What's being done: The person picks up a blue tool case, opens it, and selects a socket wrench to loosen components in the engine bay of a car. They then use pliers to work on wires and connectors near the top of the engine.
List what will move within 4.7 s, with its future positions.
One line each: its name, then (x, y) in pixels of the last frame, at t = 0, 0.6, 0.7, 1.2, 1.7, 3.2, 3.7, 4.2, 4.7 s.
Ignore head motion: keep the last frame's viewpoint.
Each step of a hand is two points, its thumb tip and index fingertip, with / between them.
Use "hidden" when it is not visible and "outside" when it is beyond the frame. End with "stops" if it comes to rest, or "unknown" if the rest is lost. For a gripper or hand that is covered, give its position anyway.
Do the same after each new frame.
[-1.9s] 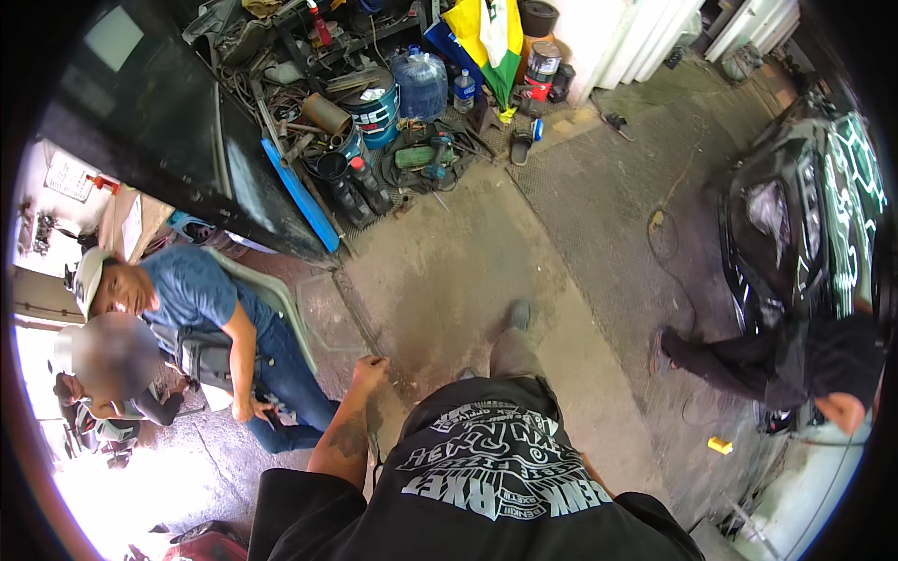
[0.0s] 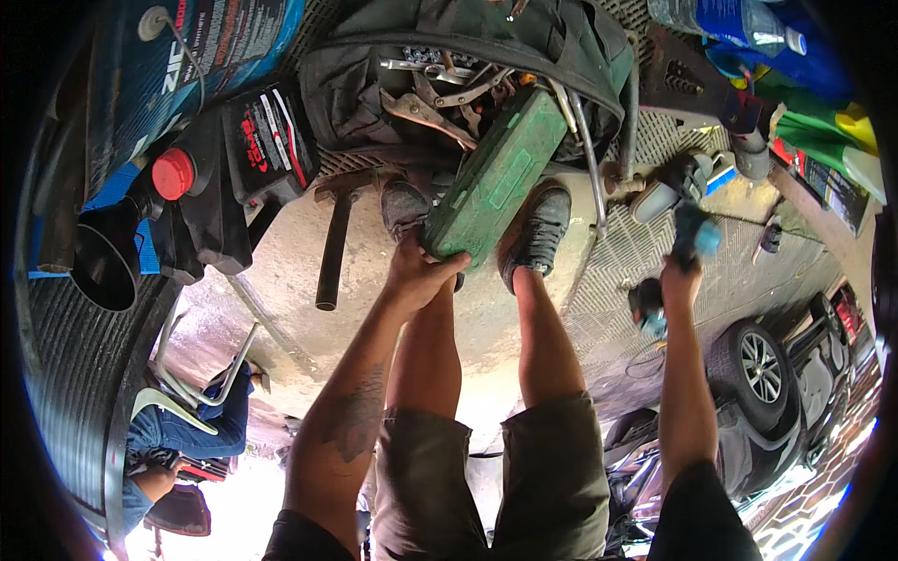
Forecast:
green plastic tool case: (494, 178) (486, 247) (484, 256) (481, 223) stops
blue cordless impact driver: (692, 236) (662, 179) stops
yellow-handled screwdriver: hidden hidden hidden hidden hidden hidden (553, 127) (515, 84) (577, 493)
left hand: (469, 255)/(444, 230) (452, 308)/(429, 269) (448, 311)/(428, 270) (455, 245)/(435, 207) (496, 130)/(497, 109) (571, 377)/(557, 375) (568, 371)/(553, 369) (573, 370)/(559, 363) (461, 449)/(536, 425)
right hand: (665, 255)/(674, 256) (641, 173)/(655, 161) (588, 147)/(587, 122) (534, 87)/(519, 70) (599, 169)/(603, 156) (527, 131)/(529, 116) (548, 143)/(549, 125) (517, 107)/(534, 102) (558, 481)/(557, 463)

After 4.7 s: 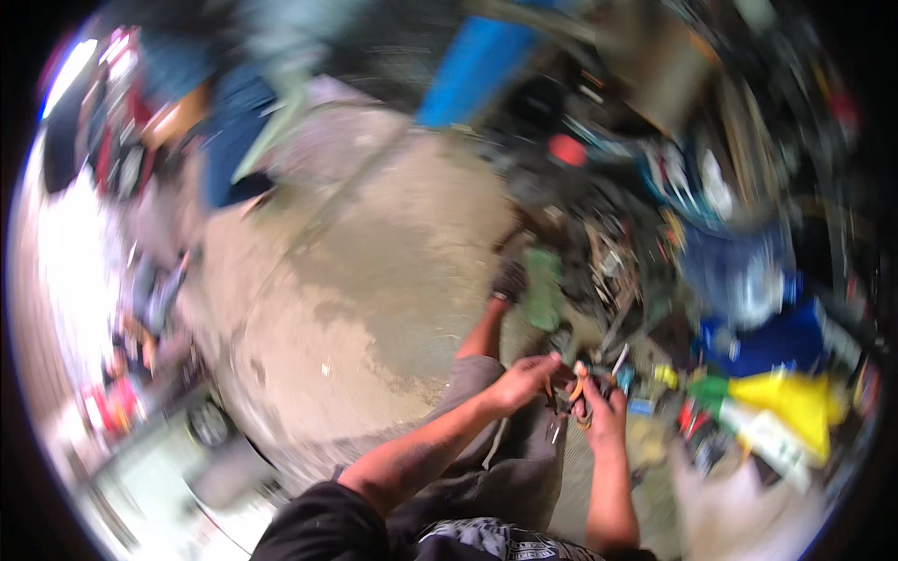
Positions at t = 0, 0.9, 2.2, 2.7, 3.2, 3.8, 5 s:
orange and black needle-nose pliers: (560, 384) (217, 410) (115, 265) (92, 230) (93, 220) (88, 196) (98, 150)
yellow-handled screwdriver: (579, 404) (292, 323) (141, 191) (93, 220) (92, 212) (90, 191) (101, 175)
left hand: (547, 349)/(564, 373) (193, 400)/(199, 400) (108, 260)/(111, 261) (87, 234)/(88, 233) (89, 221)/(90, 219) (83, 196)/(85, 193) (95, 149)/(96, 150)
right hand: (587, 382)/(584, 380) (294, 344)/(303, 332) (142, 197)/(143, 197) (93, 226)/(95, 224) (92, 214)/(92, 212) (89, 195)/(90, 194) (102, 173)/(102, 173)

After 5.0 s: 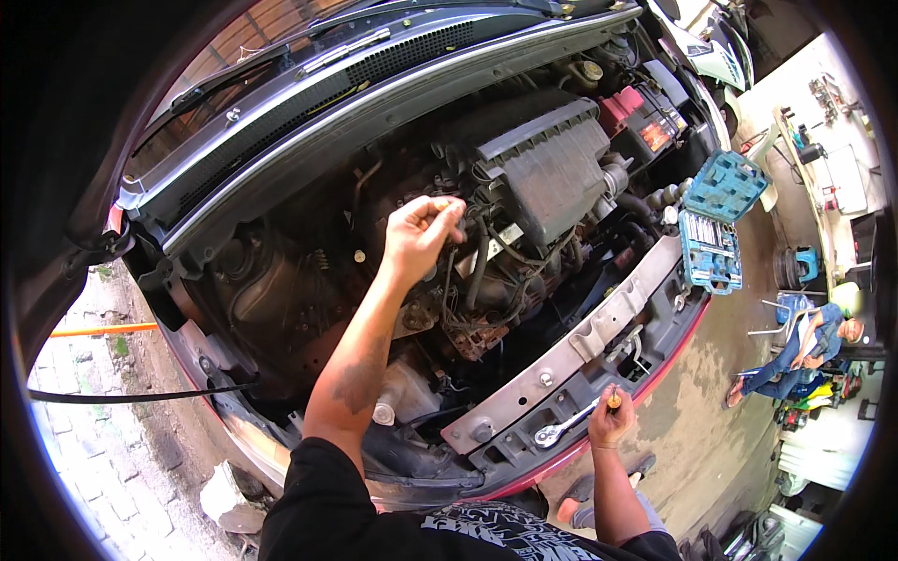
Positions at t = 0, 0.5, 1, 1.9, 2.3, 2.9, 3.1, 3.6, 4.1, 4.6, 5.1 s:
orange and black needle-nose pliers: (455, 227) (537, 407) (515, 418) (515, 418) (515, 418) (508, 437) (518, 433) (443, 263) (429, 257) (413, 236) (434, 234)
left hand: (454, 210)/(458, 219) (552, 422)/(540, 423) (542, 376)/(531, 357) (486, 213)/(443, 158) (524, 344)/(520, 310) (490, 442)/(510, 417) (507, 438)/(509, 418) (448, 284)/(458, 267) (434, 253)/(434, 267) (436, 227)/(421, 230) (455, 223)/(442, 232)

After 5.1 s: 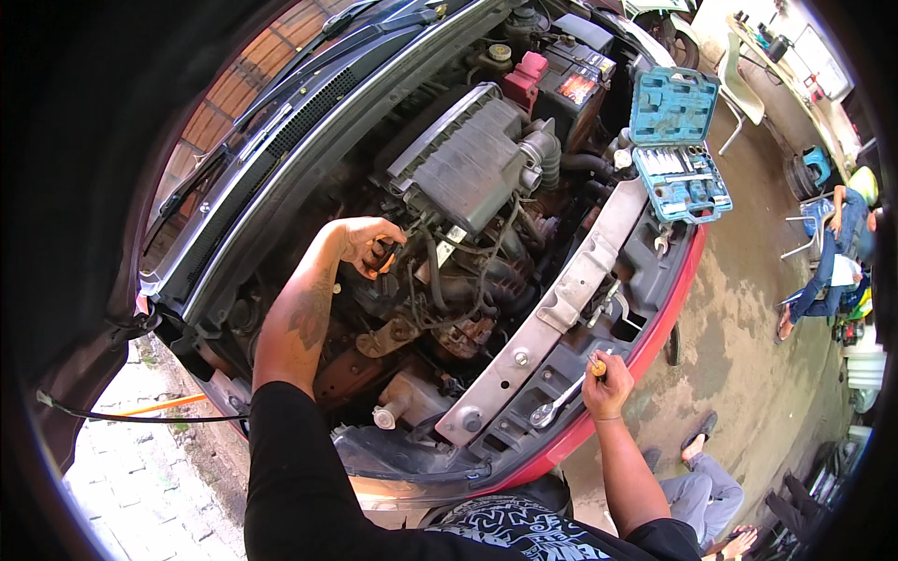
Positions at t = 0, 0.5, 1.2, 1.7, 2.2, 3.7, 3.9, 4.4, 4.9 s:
orange and black needle-nose pliers: (389, 252) (383, 253) (380, 258) (386, 265) (431, 292) (428, 246) (436, 247) (429, 248) (426, 249)
yellow-handled screwdriver: (598, 367) (598, 371) (599, 371) (600, 372) (468, 225) (398, 203) stops
left hand: (402, 238)/(396, 249) (398, 250)/(386, 261) (394, 262)/(382, 265) (408, 263)/(387, 271) (439, 248)/(436, 276) (432, 251)/(443, 259) (439, 253)/(449, 259) (434, 256)/(445, 261) (433, 256)/(441, 267)
right hand: (594, 358)/(598, 354) (594, 360)/(598, 356) (596, 360)/(599, 357) (596, 361)/(600, 357) (498, 238)/(487, 219) (405, 198)/(407, 203) (417, 208)/(416, 208) (413, 204)/(409, 205) (404, 206)/(400, 200)

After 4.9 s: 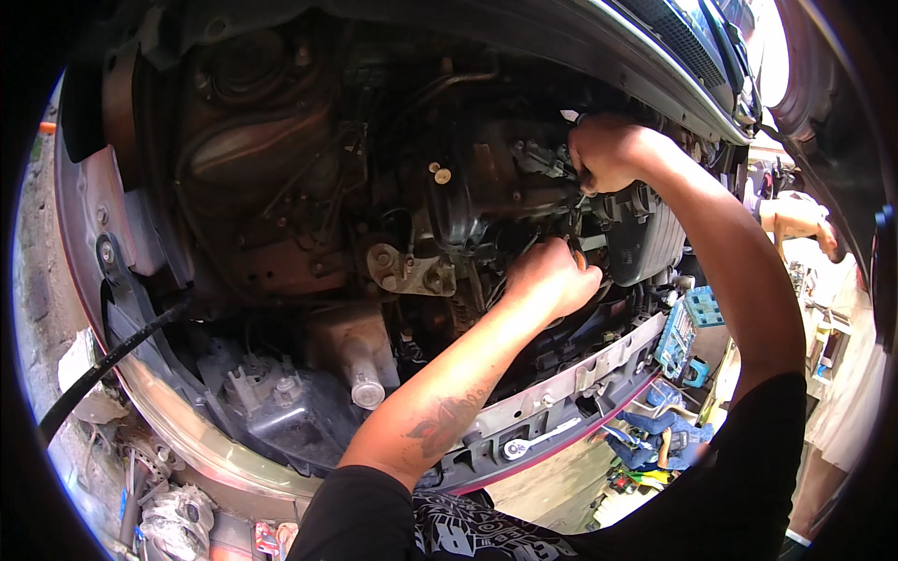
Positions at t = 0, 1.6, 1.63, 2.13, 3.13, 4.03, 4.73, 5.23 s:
orange and black needle-nose pliers: (577, 250) (533, 196) (533, 198) (543, 204) (338, 464) (512, 438) (498, 448) (498, 448)
yellow-handled screwdriver: (584, 180) (540, 405) stops
steel open-end wrench: (643, 366) (643, 366) (643, 366) (643, 366) (643, 366) (643, 366) (636, 360) (634, 338)
black rubber breather hose: (556, 265) (556, 265) (556, 265) (534, 242) (530, 298) (514, 256) stops
left hand: (590, 272)/(564, 273) (525, 200)/(514, 200) (526, 202)/(514, 202) (536, 216)/(524, 209) (341, 470)/(336, 453) (476, 449)/(493, 426) (263, 484)/(248, 477) (263, 492)/(254, 488)
right hand: (596, 189)/(592, 174) (565, 375)/(581, 361) (567, 353)/(582, 337) (549, 227)/(539, 230) (559, 283)/(542, 317) (519, 483)/(515, 467) (624, 360)/(626, 356) (629, 344)/(624, 342)

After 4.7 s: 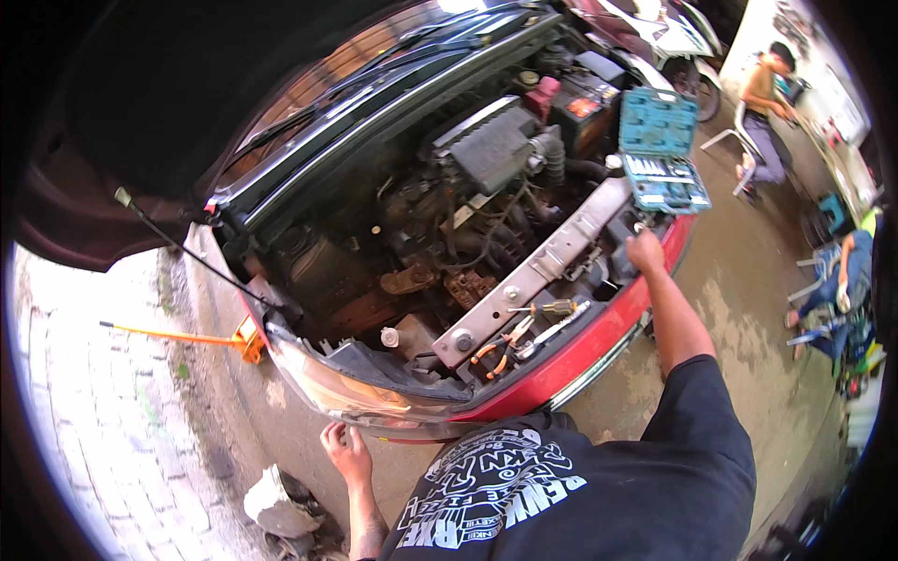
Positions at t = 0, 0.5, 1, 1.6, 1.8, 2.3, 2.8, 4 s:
steel open-end wrench: (640, 229) (641, 218) (655, 227) (499, 312) (421, 350) (415, 364) stops
black rubber breather hose: (474, 250) (474, 250) (474, 250) (474, 250) (474, 250) (453, 233) (480, 251) (478, 250)
left hand: (354, 432)/(344, 427) (396, 499)/(390, 500) (349, 423)/(346, 419) (447, 368)/(438, 358) (414, 371)/(406, 377) (408, 385)/(401, 393) stops
right hand: (630, 238)/(639, 236) (642, 227)/(646, 231) (651, 235)/(652, 246) (486, 369)/(491, 366) (437, 283)/(441, 280) (450, 222)/(450, 197) (486, 248)/(479, 240) (479, 226)/(489, 220)

